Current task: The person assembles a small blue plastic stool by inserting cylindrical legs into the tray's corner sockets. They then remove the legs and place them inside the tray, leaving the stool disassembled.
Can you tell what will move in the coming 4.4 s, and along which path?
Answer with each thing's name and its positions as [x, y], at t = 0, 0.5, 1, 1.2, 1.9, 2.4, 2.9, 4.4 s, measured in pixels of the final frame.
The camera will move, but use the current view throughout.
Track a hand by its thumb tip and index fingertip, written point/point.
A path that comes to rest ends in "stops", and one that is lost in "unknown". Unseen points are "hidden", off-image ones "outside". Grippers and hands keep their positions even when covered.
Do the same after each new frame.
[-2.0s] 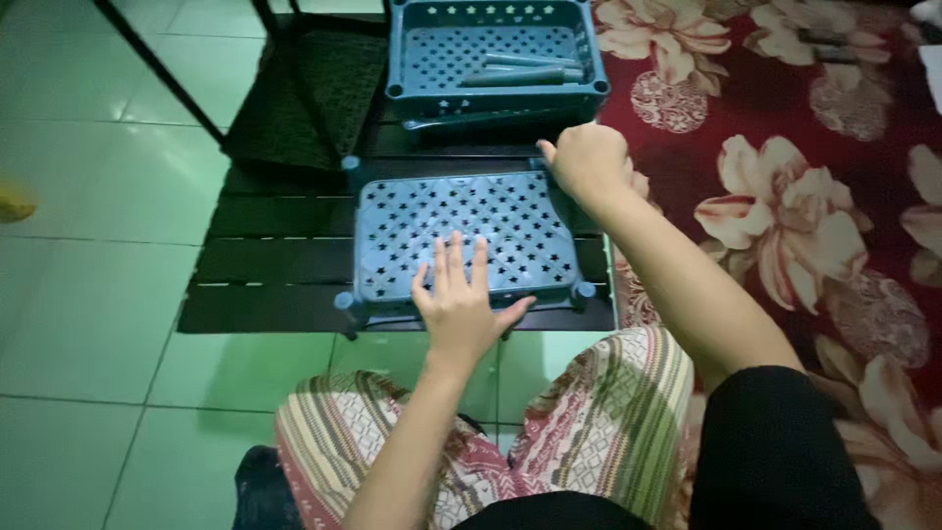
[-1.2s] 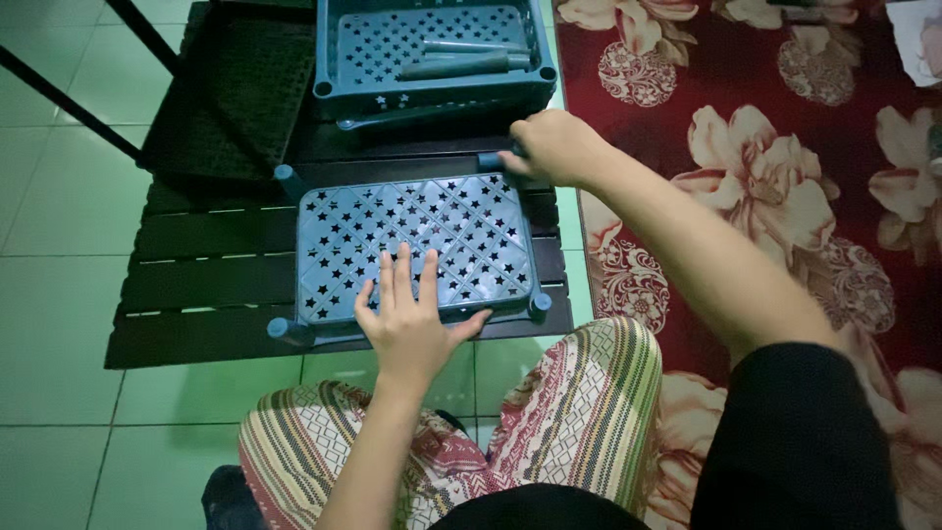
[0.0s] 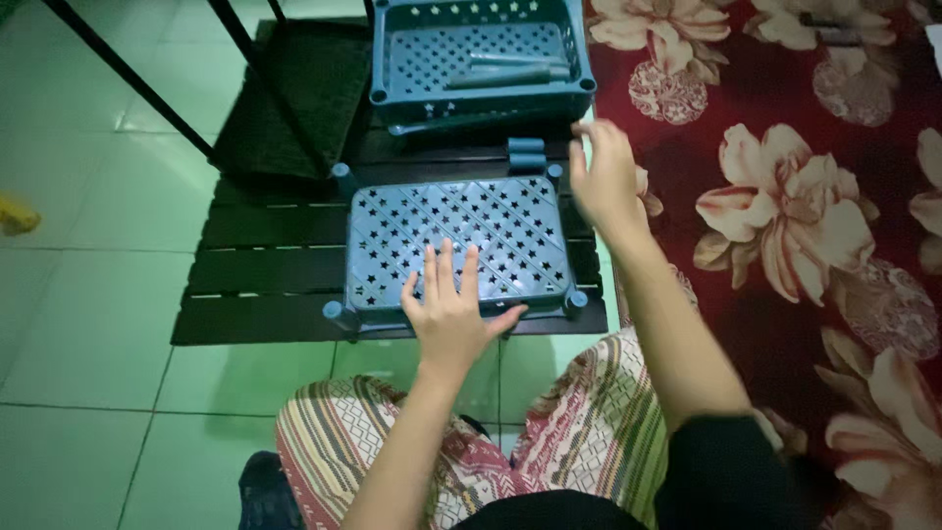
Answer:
left hand: [521, 307]/[468, 248] [385, 297]/[339, 276] [339, 264]/[351, 286] [330, 262]/[352, 290] [366, 291]/[336, 295] [355, 292]/[332, 295] [353, 301]/[339, 287] [367, 294]/[336, 285]
right hand: [573, 142]/[576, 123] [457, 250]/[468, 224] stops

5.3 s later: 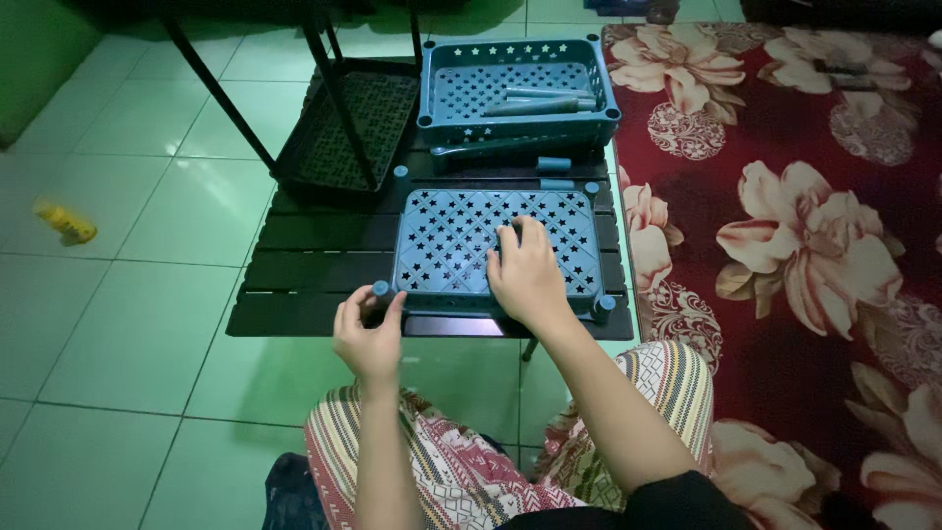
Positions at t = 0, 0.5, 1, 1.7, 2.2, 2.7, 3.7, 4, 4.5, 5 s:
short blue cylindrical leg: [381, 291] [380, 291] [381, 289] [377, 283] [466, 277] [520, 148] [508, 179] stops
left hand: [399, 294]/[375, 287] [410, 294]/[378, 289] [396, 299]/[382, 277] [385, 292]/[372, 266] [469, 288]/[442, 253] [476, 279]/[451, 257] [417, 238]/[412, 234] [430, 189]/[396, 154] [421, 181]/[402, 172] [414, 184]/[406, 171]
right hand: [490, 253]/[502, 229] [489, 254]/[500, 229] [490, 252]/[503, 228] [492, 252]/[503, 230] [492, 249]/[482, 228] [531, 151]/[532, 138] [456, 270]/[473, 232] stops

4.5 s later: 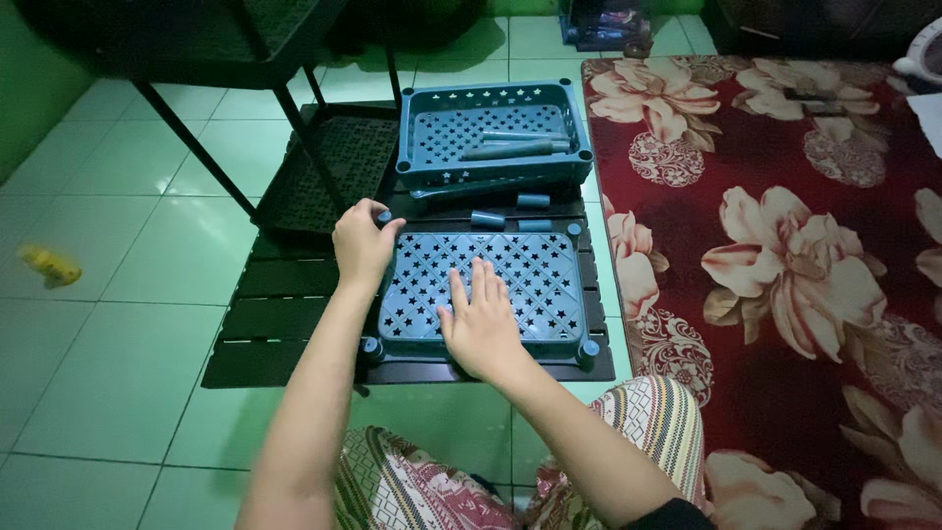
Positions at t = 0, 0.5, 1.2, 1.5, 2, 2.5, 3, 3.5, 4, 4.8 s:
short blue cylindrical leg: [383, 218] [385, 218] [387, 220] [384, 218] hidden hidden hidden hidden [435, 243] [549, 185]
left hand: [401, 221]/[382, 213] [395, 224]/[387, 211] [403, 222]/[386, 213] [397, 217]/[392, 212] [399, 220]/[386, 208] [393, 214]/[381, 210] [401, 217]/[382, 208] [387, 217]/[390, 212] [425, 247]/[416, 231] [499, 302]/[464, 267]
right hand: [440, 309]/[456, 269] [440, 310]/[455, 270] [441, 308]/[456, 268] [440, 309]/[454, 268] [439, 309]/[455, 268] [437, 306]/[453, 267] [437, 307]/[453, 268] [439, 307]/[453, 268] [445, 311]/[464, 261] [552, 190]/[566, 174]

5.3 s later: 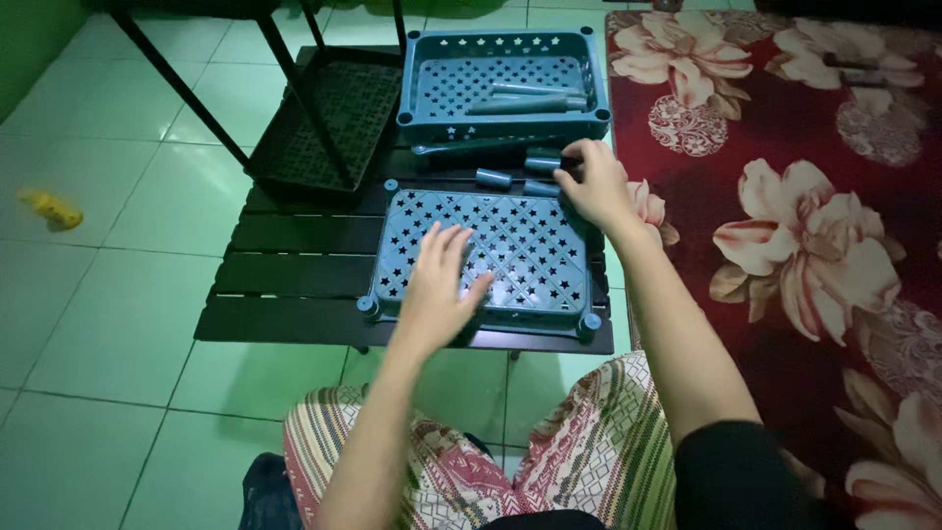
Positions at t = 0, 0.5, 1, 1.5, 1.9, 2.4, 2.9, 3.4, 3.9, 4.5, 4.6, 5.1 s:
blue perforated plastic tray: [481, 255] [479, 256] [482, 222] [476, 288] [477, 275] [485, 266] stops
short blue cylindrical leg: [540, 188] [540, 188] [540, 188] [540, 188] [540, 188] [534, 190] [530, 169] [525, 149] [472, 284] [481, 295] stops
short blue cylindrical leg: [493, 178] [493, 178] [493, 178] [493, 178] [493, 178] [493, 178] [493, 178] [493, 178] [493, 178] [485, 155] [481, 204] [511, 275]
left hand: [494, 277]/[466, 232] [361, 256]/[364, 256] [363, 269]/[345, 236] [331, 309]/[354, 263] [364, 304]/[363, 260] [377, 288]/[358, 246] [388, 293]/[380, 241] [388, 293]/[379, 240] [385, 291]/[374, 240] stops
right hand: [558, 173]/[569, 154] [587, 249]/[595, 235] [665, 220]/[633, 190] [620, 305]/[604, 310] [580, 303]/[584, 295] [523, 194]/[537, 174] [519, 188]/[547, 172] [522, 167]/[534, 148] [460, 282]/[465, 251] [494, 176]/[483, 167] [502, 219]/[478, 217] [544, 182]/[533, 169]

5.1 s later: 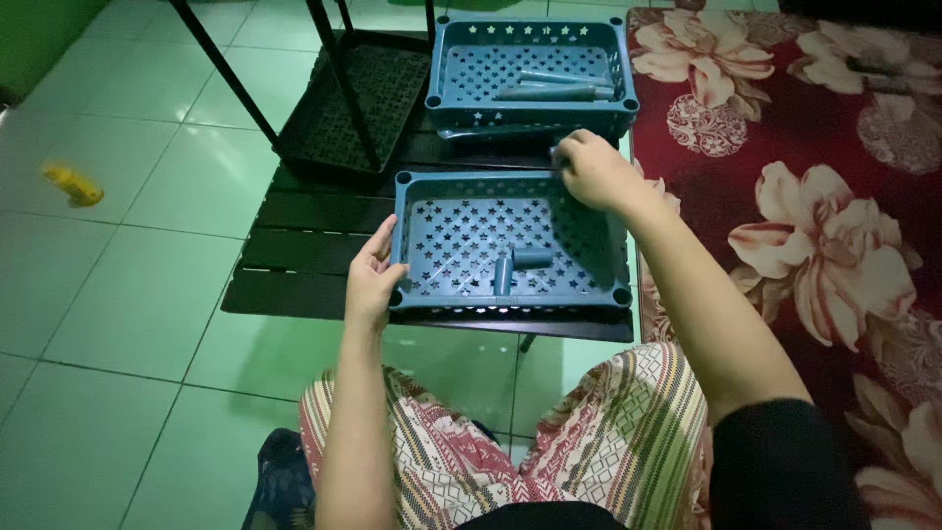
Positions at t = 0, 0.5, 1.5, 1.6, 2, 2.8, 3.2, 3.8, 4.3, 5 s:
short blue cylindrical leg: [558, 156] [549, 160] [550, 163] [550, 161] [552, 157] [556, 161] [560, 152] [486, 236] [529, 280] [529, 280]
short blue cylindrical leg: hidden hidden [546, 150] [546, 148] [549, 145] [549, 149] [550, 141] [503, 215] [503, 246] [503, 246]
right hand: [568, 167]/[557, 153] [556, 160]/[568, 148] [553, 172]/[561, 147] [553, 169]/[564, 147] [553, 166]/[567, 142] [557, 168]/[563, 142] [556, 165]/[566, 131] [503, 232]/[496, 189] [594, 133]/[603, 136] [620, 95]/[629, 113]

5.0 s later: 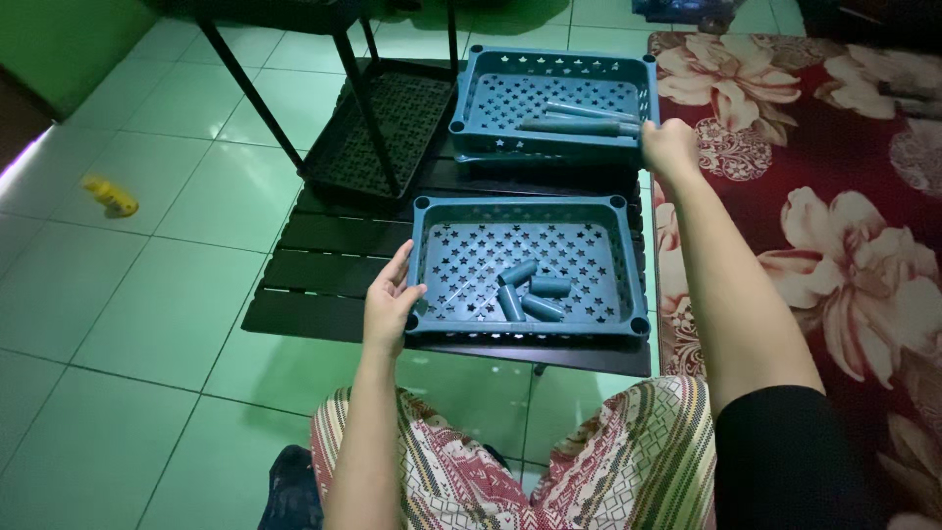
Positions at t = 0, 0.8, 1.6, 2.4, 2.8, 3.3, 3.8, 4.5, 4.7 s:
blue perforated plastic tray: [525, 269] [531, 330] stops
blue perforated tray holding long rods: [555, 103] [557, 128] [530, 247] stops
left hand: [425, 289]/[411, 243] [401, 279]/[394, 250] [401, 325]/[391, 309] [409, 323]/[400, 308] stops
right hand: [648, 122]/[656, 140] [687, 161]/[691, 186] [662, 284]/[666, 304] [665, 282]/[657, 293] [667, 280]/[661, 287] [663, 277]/[659, 286] [659, 278]/[661, 293] [655, 289]/[656, 293] [655, 290]/[667, 280]

